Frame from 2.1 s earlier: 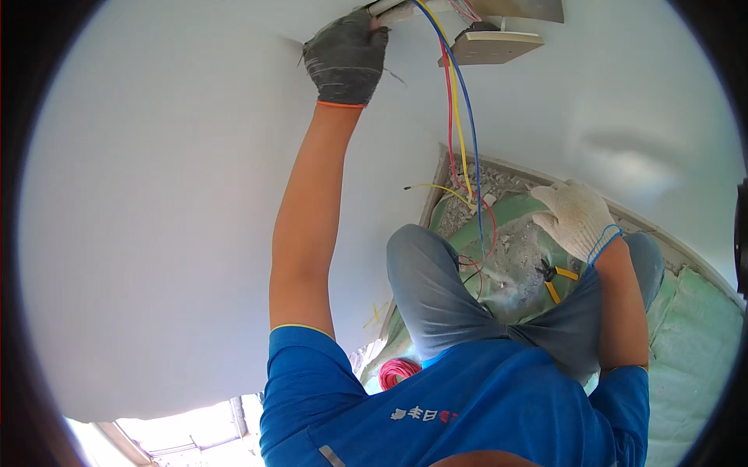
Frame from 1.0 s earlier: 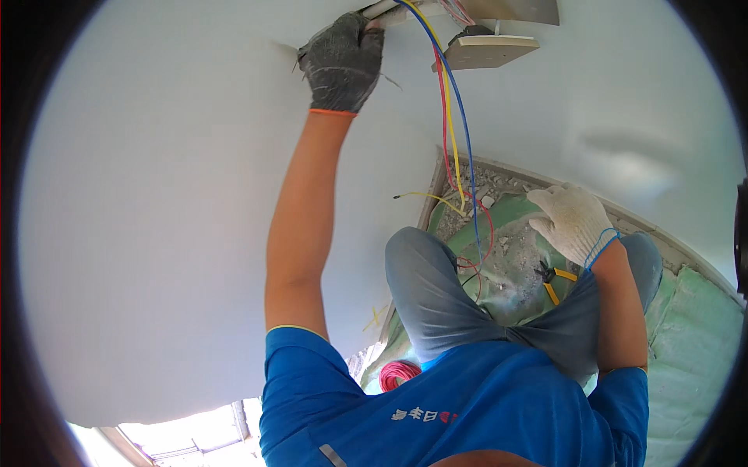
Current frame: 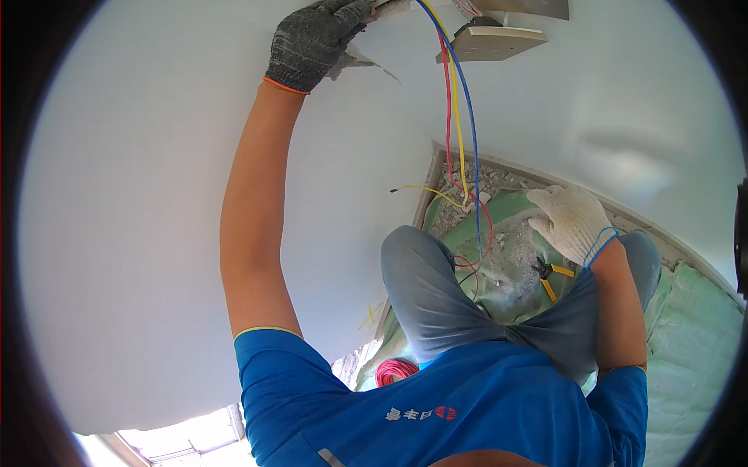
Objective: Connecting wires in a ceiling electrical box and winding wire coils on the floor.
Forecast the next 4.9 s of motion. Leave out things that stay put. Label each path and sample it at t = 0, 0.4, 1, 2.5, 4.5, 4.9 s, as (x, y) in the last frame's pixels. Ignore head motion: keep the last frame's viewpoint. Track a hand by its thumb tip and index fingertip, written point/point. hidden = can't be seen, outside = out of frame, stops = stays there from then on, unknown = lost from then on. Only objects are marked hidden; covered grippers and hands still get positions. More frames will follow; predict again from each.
red, yellow and blue wire bundle: (457, 99) (457, 99) (457, 99) (471, 139) (484, 86) (489, 86)
yellow-handled wire stripper: (548, 274) (548, 274) (548, 274) (548, 274) hidden (598, 152)
piece of black electrical tape: (394, 190) (394, 190) (394, 190) (357, 213) hidden hidden
left hand: (357, 26)/(372, 7) (379, 16)/(367, 9) (362, 13)/(351, 14) (464, 170)/(487, 147) (519, 151)/(536, 136) (489, 156)/(503, 145)
right hand: (537, 221)/(540, 203) (538, 219)/(542, 203) (540, 222)/(543, 203) (554, 200)/(552, 175) (571, 247)/(575, 239) (610, 195)/(603, 143)

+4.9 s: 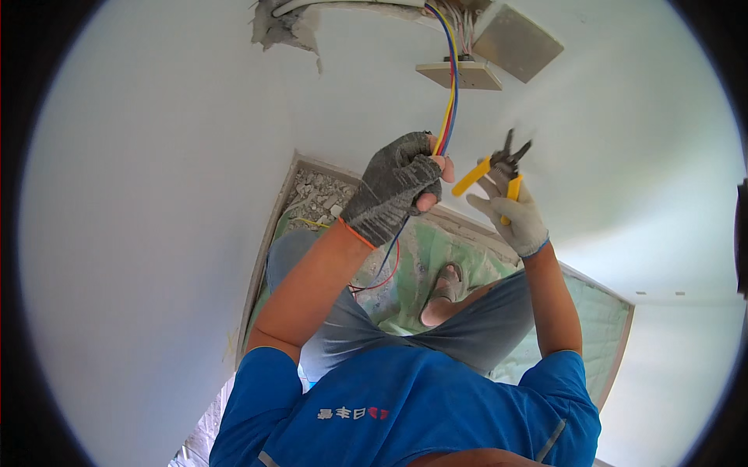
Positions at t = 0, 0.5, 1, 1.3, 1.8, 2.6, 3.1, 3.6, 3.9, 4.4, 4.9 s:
red, yellow and blue wire bundle: (451, 105) (451, 105) (454, 102) (454, 98) (456, 96) (456, 100) (455, 100) (456, 102) (453, 91) (454, 87) (450, 96)
yellow-handled wire stripper: (500, 170) (513, 174) (496, 172) (478, 170) (473, 166) (468, 164) (464, 164) (463, 167) (475, 159) (477, 158) (470, 171)
left hand: (439, 158)/(443, 153) (443, 156)/(447, 156) (432, 152)/(441, 159) (431, 146)/(436, 157) (433, 148)/(438, 157) (434, 150)/(443, 159) (433, 153)/(440, 163) (441, 156)/(435, 168) (434, 143)/(440, 152) (417, 130)/(427, 129) (411, 137)/(421, 147)
right hand: (494, 203)/(489, 167) (501, 218)/(482, 150) (495, 201)/(458, 147) (490, 197)/(450, 145) (480, 190)/(450, 148) (473, 183)/(453, 161) (470, 187)/(452, 164) (464, 185)/(447, 171) (469, 185)/(450, 165) (463, 182)/(445, 163) (459, 182)/(440, 158)

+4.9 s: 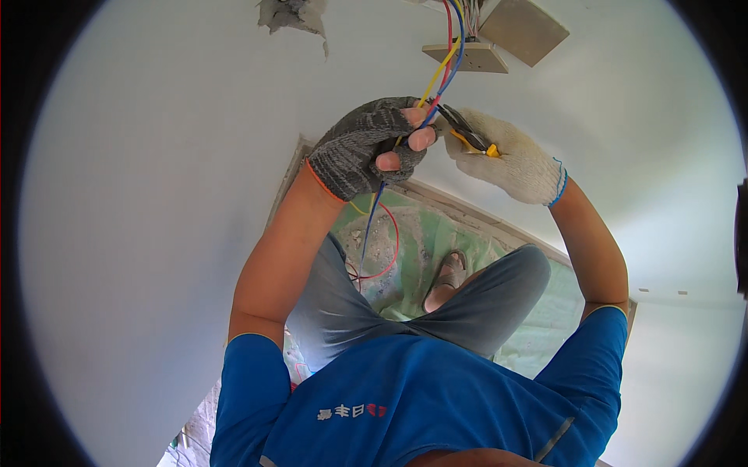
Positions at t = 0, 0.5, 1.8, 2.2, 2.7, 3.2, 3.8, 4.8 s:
red, yellow and blue wire bundle: (449, 67) (455, 65) (463, 62) (459, 61) (456, 62) (471, 47) stops
yellow-handled wire stripper: (469, 134) (455, 120) (449, 114) (438, 112) (429, 118) (451, 200) (404, 268) (412, 285)
yellow wire offcut: hidden hidden hidden hidden hidden (342, 189) hidden (363, 221)
red and blue wire offcuts: hidden hidden hidden hidden hidden (357, 217) (341, 243) (363, 250)
left hand: (411, 108)/(422, 118) (420, 110)/(425, 121) (418, 108)/(438, 130) (416, 111)/(430, 130) (405, 118)/(421, 131) (356, 129)/(374, 133) (364, 198)/(365, 199) (365, 191)/(365, 190)
right hand: (460, 155)/(441, 133) (455, 147)/(438, 112) (452, 147)/(431, 109) (444, 143)/(424, 108) (442, 144)/(425, 119) (433, 210)/(426, 202) (389, 260)/(397, 259) (361, 246)/(353, 242)

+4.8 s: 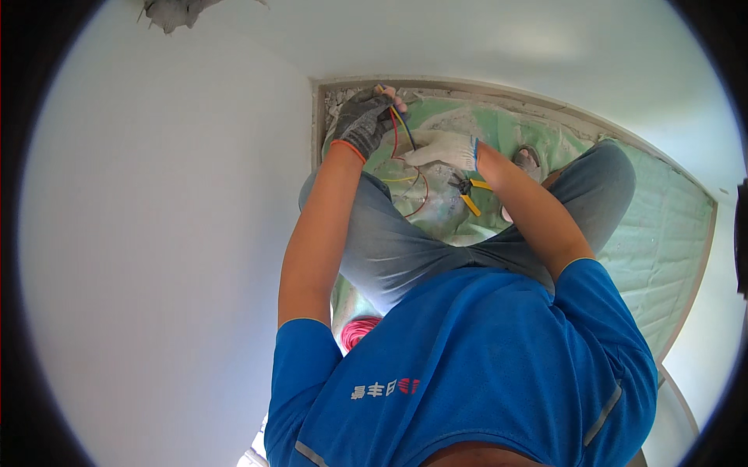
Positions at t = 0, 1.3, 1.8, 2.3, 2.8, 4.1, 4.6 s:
yellow wire offcut: (401, 126) (365, 173) (411, 246) (431, 154) (447, 64) (391, 202) (418, 225)
red and blue wire offcuts: (409, 158) (437, 188) (448, 157) stops
piece of black electrical tape: hidden (389, 88) (398, 78) (403, 85) (428, 113) (398, 115) (403, 135)
left hand: (391, 92)/(391, 91) (370, 99)/(375, 96) (364, 91)/(373, 78) (385, 122)/(395, 91) (396, 134)/(408, 110) (379, 144)/(384, 140) (382, 162)/(392, 167)
right hand: (406, 154)/(398, 152) (458, 153)/(456, 151) (450, 98)/(434, 69) (428, 87)/(422, 81) (437, 102)/(421, 111) (464, 76)/(454, 76) (434, 119)/(394, 106)

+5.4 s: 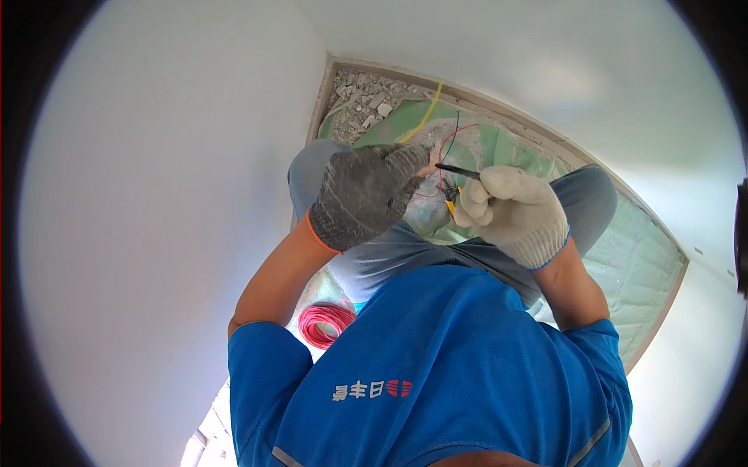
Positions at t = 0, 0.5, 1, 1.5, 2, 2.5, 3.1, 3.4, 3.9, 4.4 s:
yellow wire offcut: (425, 117) (305, 103) (446, 146) stops
piece of black electrical tape: (458, 170) (614, 147) (595, 104) (647, 92) hidden outside hidden hidden hidden hidden
left hand: (414, 179)/(423, 159) (378, 179)/(374, 163) (398, 3)/outside outside unknown
right hand: (495, 175)/(480, 194) (606, 182)/(594, 187) (588, 131)/(571, 131) (632, 109)/(618, 106) unknown

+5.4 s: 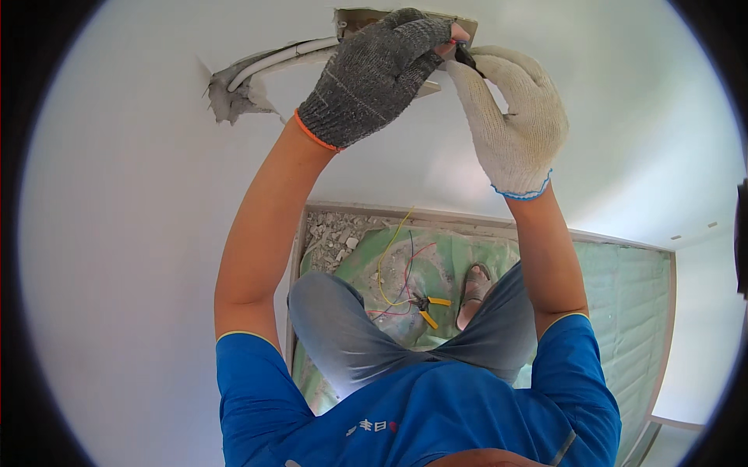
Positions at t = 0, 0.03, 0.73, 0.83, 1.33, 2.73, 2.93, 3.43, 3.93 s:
red, yellow and blue wire bundle: (456, 43) (456, 41) (456, 32) (457, 33) (443, 24) (395, 93) stops
piece of black electrical tape: (465, 57) (465, 56) (472, 46) (473, 47) (472, 50) (430, 167) (432, 174) (423, 190) (415, 186)
left hand: (438, 53)/(466, 38) (439, 53)/(467, 38) (435, 53)/(454, 29) (435, 53)/(455, 29) (443, 40)/(449, 30) (401, 158)/(419, 172) (408, 168)/(417, 180) (404, 182)/(405, 205) (396, 189)/(399, 182)
right hand: (457, 79)/(469, 70) (456, 76)/(469, 68) (457, 59)/(476, 55) (457, 58)/(476, 54) (471, 71)/(461, 66) (458, 177)/(433, 141) (460, 183)/(436, 150) (450, 189)/(432, 166) (435, 198)/(432, 191)

